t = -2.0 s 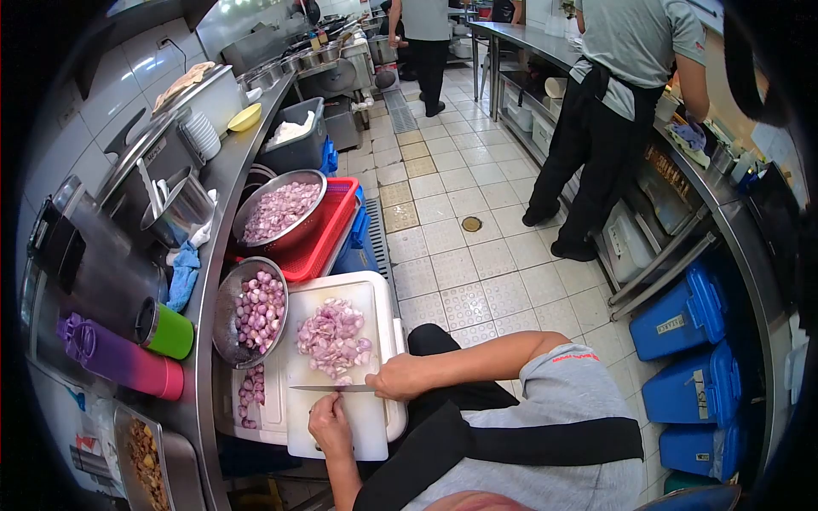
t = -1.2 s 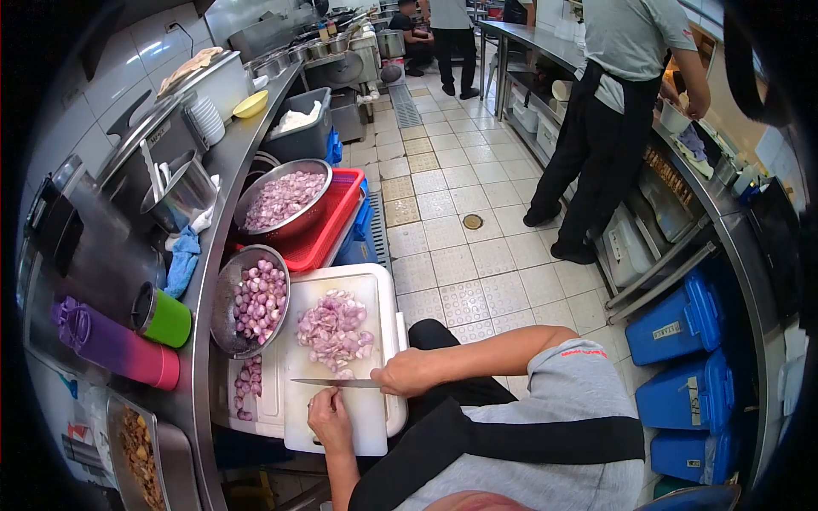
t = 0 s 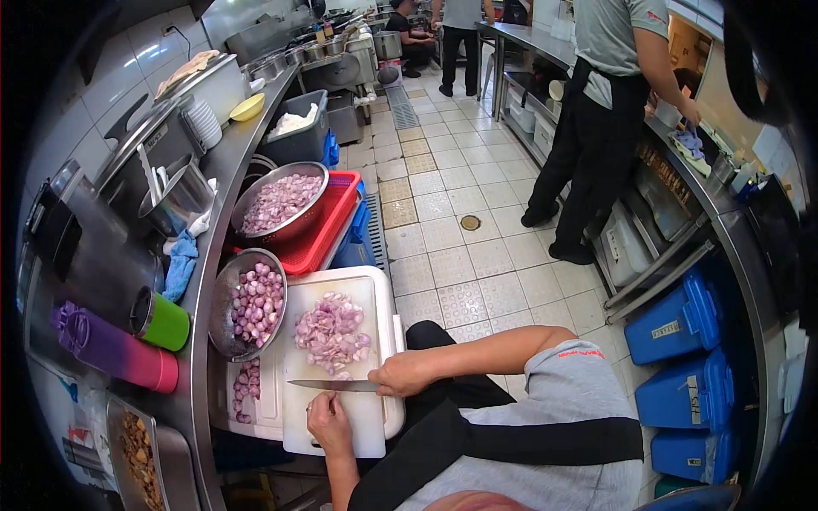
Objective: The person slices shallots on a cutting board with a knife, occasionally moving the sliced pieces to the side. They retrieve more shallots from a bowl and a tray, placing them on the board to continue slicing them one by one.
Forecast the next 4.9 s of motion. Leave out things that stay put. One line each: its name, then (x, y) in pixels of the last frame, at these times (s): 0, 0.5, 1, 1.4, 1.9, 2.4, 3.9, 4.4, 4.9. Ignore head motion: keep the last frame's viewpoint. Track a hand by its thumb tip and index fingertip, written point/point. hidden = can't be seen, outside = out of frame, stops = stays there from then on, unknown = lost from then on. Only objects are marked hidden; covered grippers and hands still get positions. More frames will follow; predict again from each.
kitchen knife: (345, 386) (338, 389) (328, 374) (344, 394) (338, 362) (338, 362) (340, 361) (347, 369) (339, 383)
peeled shallot: hidden hidden hidden hidden (233, 412) (235, 412) (319, 395) (322, 390) (327, 390)
left hand: (335, 397)/(334, 396) (336, 399)/(333, 397) (322, 393)/(317, 387) (251, 417)/(237, 404) (247, 420)/(234, 410) (250, 420)/(243, 413) (297, 400)/(295, 391) (322, 393)/(317, 389) (327, 394)/(325, 392)
right hand: (379, 396)/(383, 381) (370, 399)/(374, 384) (364, 384)/(366, 370) (377, 393)/(375, 383) (368, 369)/(372, 358) (369, 370)/(371, 357) (372, 367)/(374, 357) (377, 373)/(373, 364) (376, 389)/(378, 378)

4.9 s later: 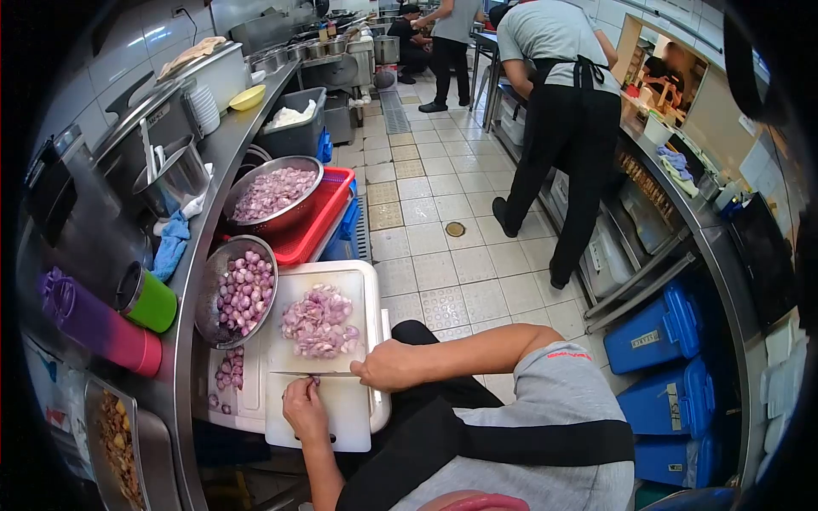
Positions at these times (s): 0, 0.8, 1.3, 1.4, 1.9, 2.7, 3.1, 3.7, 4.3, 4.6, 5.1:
left hand: (313, 385)/(311, 382) (313, 385)/(311, 383) (313, 385)/(310, 383) (312, 385)/(310, 383) (313, 385)/(310, 384) (314, 384)/(311, 382) (315, 388)/(314, 384) (315, 388)/(313, 387) (315, 388)/(313, 386) (309, 392)/(307, 386) (237, 405)/(225, 395)
right hand: (364, 380)/(366, 370) (347, 381)/(349, 370) (349, 382)/(350, 371) (353, 383)/(355, 371) (358, 383)/(355, 372) (359, 384)/(360, 371) (362, 383)/(362, 371) (362, 389)/(363, 374) (361, 393)/(365, 376) (350, 382)/(352, 367) (365, 366)/(365, 356)

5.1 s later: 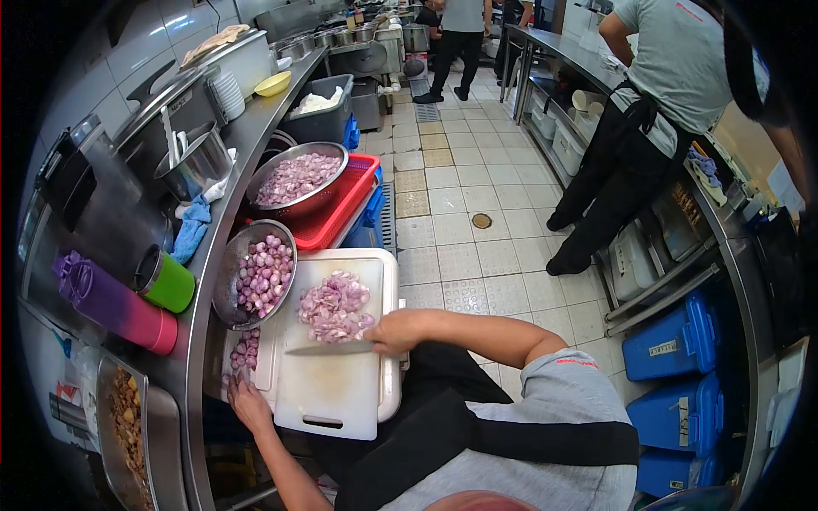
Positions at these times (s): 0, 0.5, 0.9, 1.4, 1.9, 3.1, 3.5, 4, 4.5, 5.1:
peeled shallot: hidden (236, 378) (316, 370) (315, 368) (317, 368) (331, 366) stops
left hand: (249, 385)/(239, 375) (246, 386)/(236, 376) (324, 371)/(314, 367) (321, 374)/(310, 363) (317, 369)/(309, 361) (334, 369)/(330, 363) stops
right hand: (377, 355)/(378, 345) (372, 351)/(375, 336) (374, 353)/(379, 340) (375, 353)/(378, 340) (373, 353)/(377, 339) (376, 356)/(378, 342) (379, 369)/(382, 356) (378, 374)/(382, 360) stops

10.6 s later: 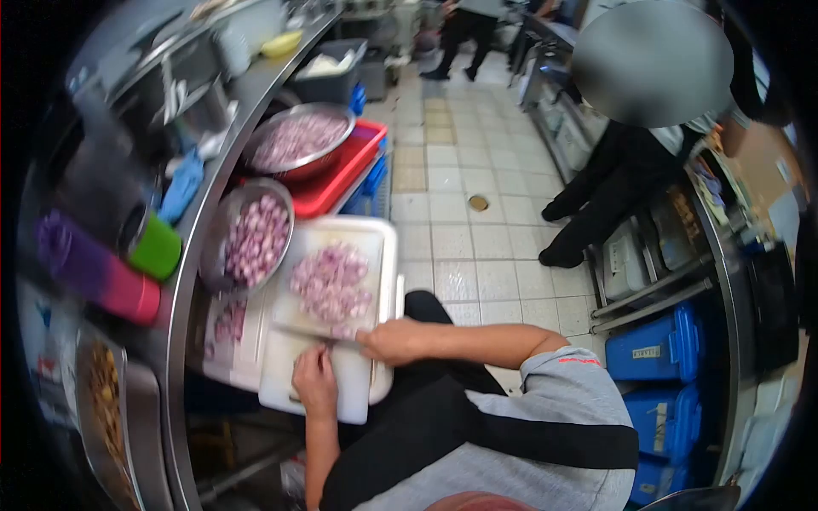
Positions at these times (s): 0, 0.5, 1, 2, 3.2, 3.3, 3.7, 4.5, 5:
kitchen knife: (335, 336) (352, 346) (354, 347) (336, 346) (331, 327) (332, 319) (336, 307) (341, 342) (328, 343)
peeled shallot: hidden hidden hidden hidden hidden hidden (244, 310) (318, 349) (319, 349)
left hand: (325, 353)/(322, 350) (323, 353)/(321, 351) (323, 353)/(320, 350) (325, 354)/(319, 349) (241, 311)/(242, 307) (244, 309)/(243, 307) (254, 316)/(248, 309) (316, 355)/(314, 349) (315, 356)/(313, 350)
right hand: (366, 355)/(369, 342) (385, 358)/(397, 344) (386, 360)/(398, 346) (367, 353)/(372, 339) (364, 330)/(368, 318) (366, 326)/(371, 314) (365, 320)/(370, 307) (382, 357)/(386, 341) (367, 357)/(372, 342)

